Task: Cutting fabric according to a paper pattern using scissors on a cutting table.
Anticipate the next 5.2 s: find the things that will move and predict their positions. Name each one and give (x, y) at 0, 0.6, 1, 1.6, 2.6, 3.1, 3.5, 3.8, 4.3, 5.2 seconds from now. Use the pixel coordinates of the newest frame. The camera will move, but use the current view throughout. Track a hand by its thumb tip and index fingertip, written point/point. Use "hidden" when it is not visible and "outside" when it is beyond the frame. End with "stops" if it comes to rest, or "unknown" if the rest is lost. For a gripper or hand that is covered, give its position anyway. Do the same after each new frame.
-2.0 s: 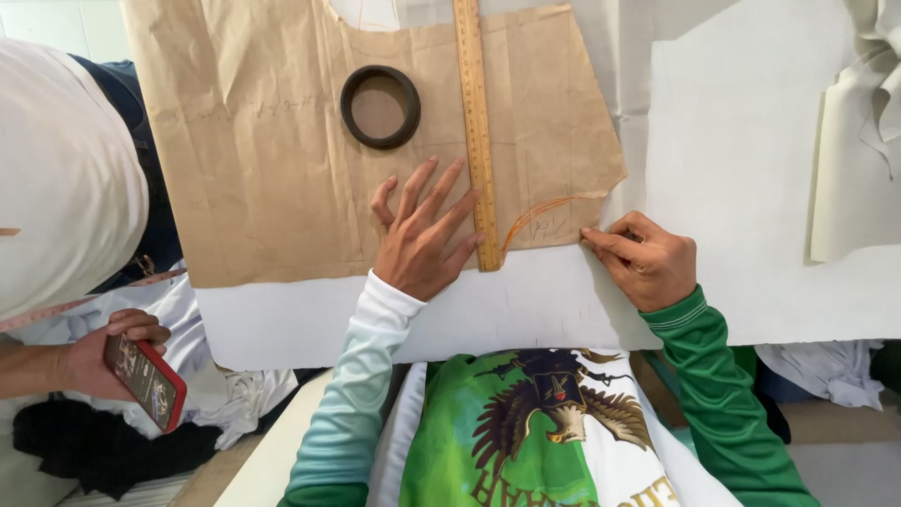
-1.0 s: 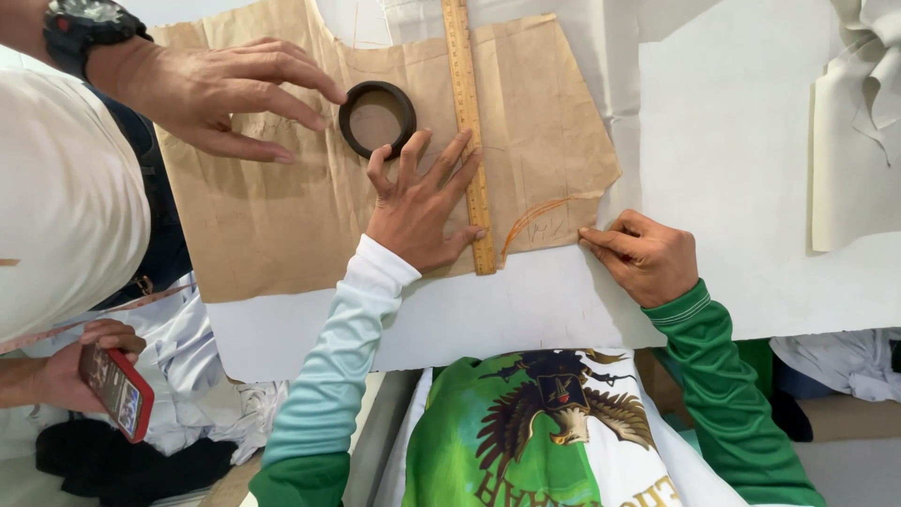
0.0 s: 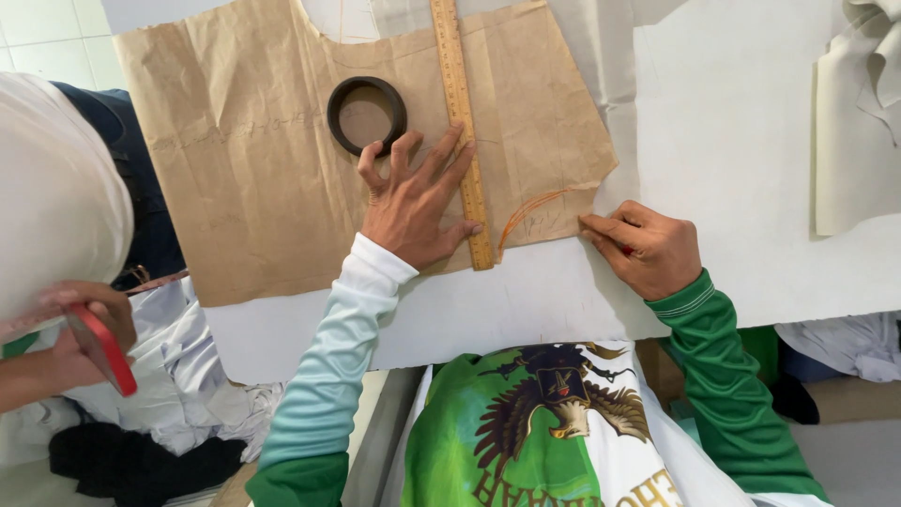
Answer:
orange tailor's chalk: hidden hidden hidden hidden (678, 242) (621, 174) (559, 219) (558, 221) (550, 87) (561, 39)
brown paper pattern: (359, 158) (359, 158) (359, 158) (359, 158) (359, 158) (360, 166) (351, 172) (352, 174) (359, 168) (376, 164)
left hand: (479, 227)/(468, 150) (477, 228)/(468, 150) (476, 228)/(466, 153) (477, 228)/(469, 151) (477, 229)/(465, 148) (475, 224)/(513, 138) (473, 226)/(505, 126) (470, 221)/(504, 128) (476, 226)/(454, 122) (484, 226)/(459, 129)
right hand: (592, 227)/(587, 222) (592, 244)/(584, 231) (595, 248)/(587, 227) (596, 247)/(586, 224) (734, 163)/(647, 182) (586, 165)/(605, 171) (524, 176)/(526, 179) (511, 178)/(514, 184) (544, 85)/(558, 58) (531, 40)/(534, 24)

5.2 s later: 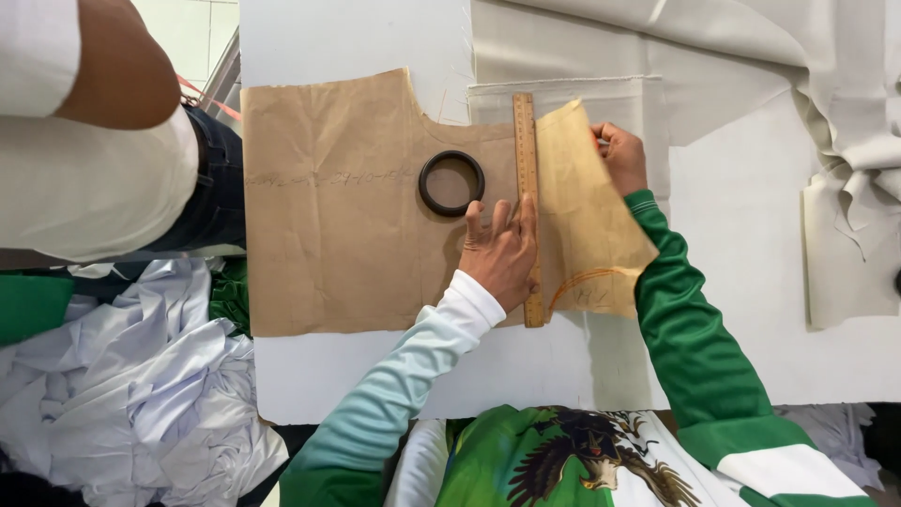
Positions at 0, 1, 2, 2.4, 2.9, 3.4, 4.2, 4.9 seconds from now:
wooden ruler: (528, 206) (528, 206) (528, 206) (528, 206) (528, 206) (528, 206) (528, 206) outside
orange tailor's chalk: (601, 145) (578, 128) hidden hidden (590, 384) (595, 373) (548, 340) (862, 427)
left hand: (531, 287)/(524, 202) (532, 277)/(526, 199) (530, 285)/(523, 200) (529, 283)/(522, 197) (532, 285)/(525, 198) (540, 294)/(551, 217) (533, 273)/(542, 267) (604, 447)/(614, 450)
right hand: (577, 142)/(579, 131) (554, 126)/(575, 128) (584, 216)/(596, 207) (579, 274)/(586, 275) (589, 375)/(586, 362) (572, 361)/(589, 358) (529, 336)/(563, 324) outside

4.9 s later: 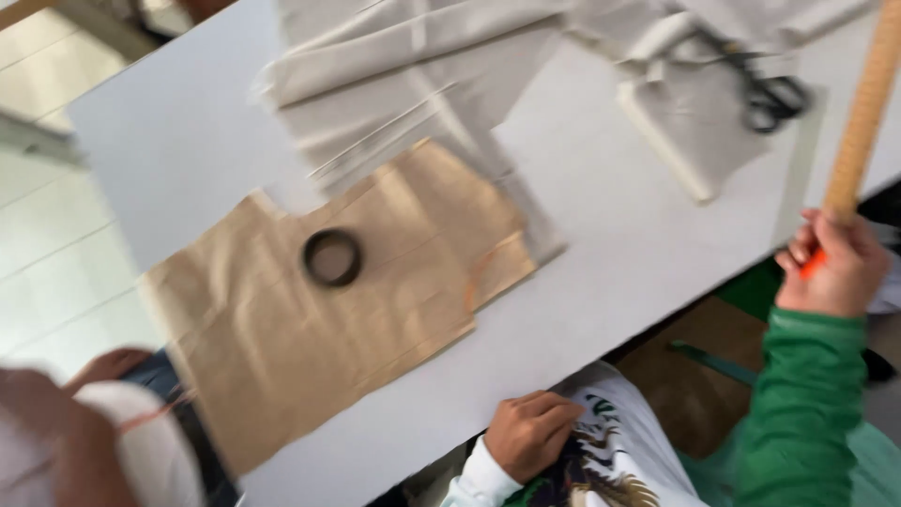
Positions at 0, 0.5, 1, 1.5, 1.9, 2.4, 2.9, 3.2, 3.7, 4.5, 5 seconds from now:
wooden ruler: (862, 120) (864, 64) (864, 64) (864, 64) (864, 64) (864, 64) (864, 64) (864, 64) hidden hidden hidden
orange tailor's chalk: (812, 263) (864, 123) (863, 120) (863, 120) (863, 120) (863, 120) (863, 120) (863, 120) (863, 120) hidden hidden
black tailor's scissors: (742, 68) (742, 68) (730, 61) (776, 48) outside (695, 265) (634, 319) (641, 317) (673, 280) (642, 193) (642, 192)
brown paper pattern: (338, 296) (338, 296) (338, 296) (338, 296) (338, 296) (338, 296) (338, 296) (338, 296) (338, 296) (351, 287) (357, 283)
left hand: (572, 414)/(581, 412) (633, 298)/(635, 293) (654, 288)/(645, 294) (649, 284)/(639, 301) (651, 289)/(637, 307) (624, 387)/(624, 380) (601, 415)/(605, 409) (594, 413)/(610, 411) (463, 269)/(451, 258) (503, 244)/(499, 228) (762, 273)/(766, 261)
right hand: (817, 213)/(812, 216) (847, 103)/(885, 92) (767, 112)/(769, 83) (810, 101)/(805, 35) outside/(890, 141) (704, 318)/(690, 273) (634, 366)/(643, 318) (641, 361)/(652, 316) (668, 335)/(694, 287) (671, 237)/(672, 209) unknown

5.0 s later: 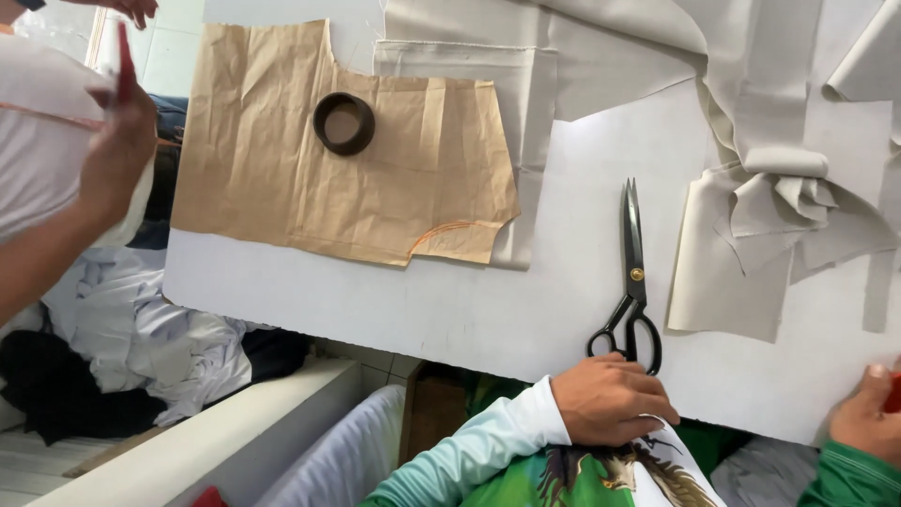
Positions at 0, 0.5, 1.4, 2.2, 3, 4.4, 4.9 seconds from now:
orange tailor's chalk: hidden hidden (668, 364) (652, 363) (639, 376) (680, 368) (680, 368)
black tailor's scissors: (635, 283) (635, 283) (635, 283) (635, 283) (633, 283) (590, 310) (434, 370)
left hand: (660, 426)/(674, 422) (647, 418)/(663, 413) (482, 232)/(497, 218) (451, 214)/(434, 199) (475, 243)/(490, 215) (477, 255)/(505, 212) (473, 255)/(503, 208)

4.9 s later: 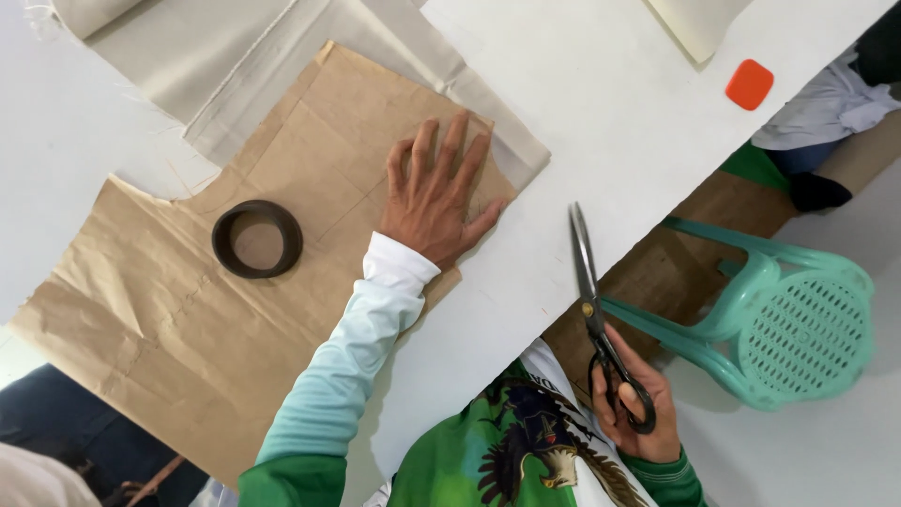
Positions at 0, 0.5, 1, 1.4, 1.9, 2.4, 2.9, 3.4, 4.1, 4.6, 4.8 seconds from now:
black tailor's scissors: (593, 318) (590, 285) (525, 226) (579, 257) (609, 292) (566, 140) (386, 60) (604, 319) (589, 276) (589, 277) (578, 268)
right hand: (621, 388)/(610, 325) (612, 353)/(607, 295) (555, 288)/(543, 240) (605, 336)/(599, 274) (642, 358)/(632, 301) (623, 199)/(590, 147) (448, 109)/(400, 56) (653, 379)/(620, 333) (615, 347)/(612, 289) (612, 350)/(610, 289) (602, 341)/(613, 322)

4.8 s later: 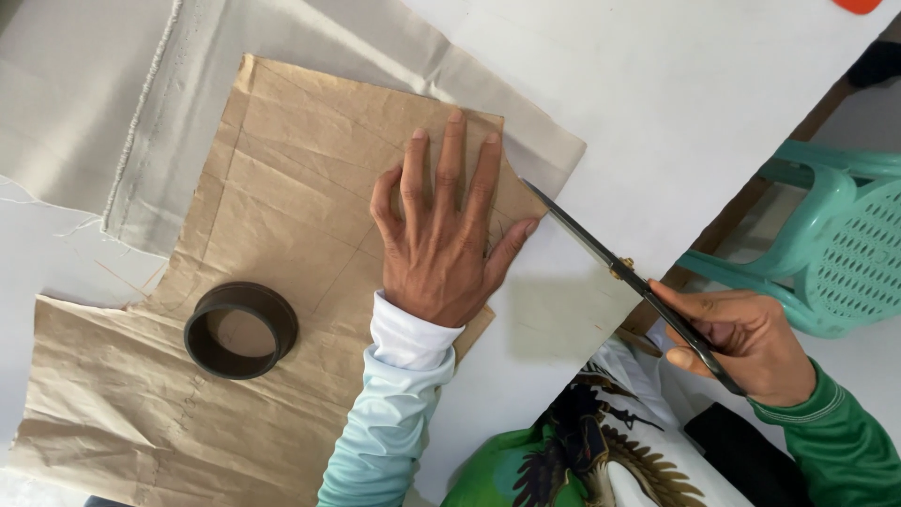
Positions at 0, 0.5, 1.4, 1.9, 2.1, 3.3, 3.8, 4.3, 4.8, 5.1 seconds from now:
black tailor's scissors: (629, 277) (611, 282) (569, 286) (539, 294) (531, 292) (516, 283) (507, 272) (502, 266) (503, 254) (558, 233)
small beige fabric offcut: hidden hidden (548, 154) (548, 154) (548, 154) (548, 154) (548, 154) (548, 154) (548, 154) (611, 148)
left hand: (540, 217)/(494, 140) (538, 215)/(494, 137) (491, 199)/(487, 135) (490, 198)/(487, 136) (493, 196)/(487, 134) (476, 234)/(492, 133) (482, 236)/(492, 129) (482, 230)/(492, 131) (484, 225)/(497, 131) (504, 202)/(502, 134)
right hand: (667, 354)/(676, 328) (642, 362)/(640, 289) (578, 375)/(592, 303) (527, 379)/(559, 311) (512, 377)/(548, 310) (491, 371)/(526, 301) (480, 360)/(517, 293) (477, 351)/(511, 287) (474, 338)/(507, 274) (534, 313)/(565, 255)

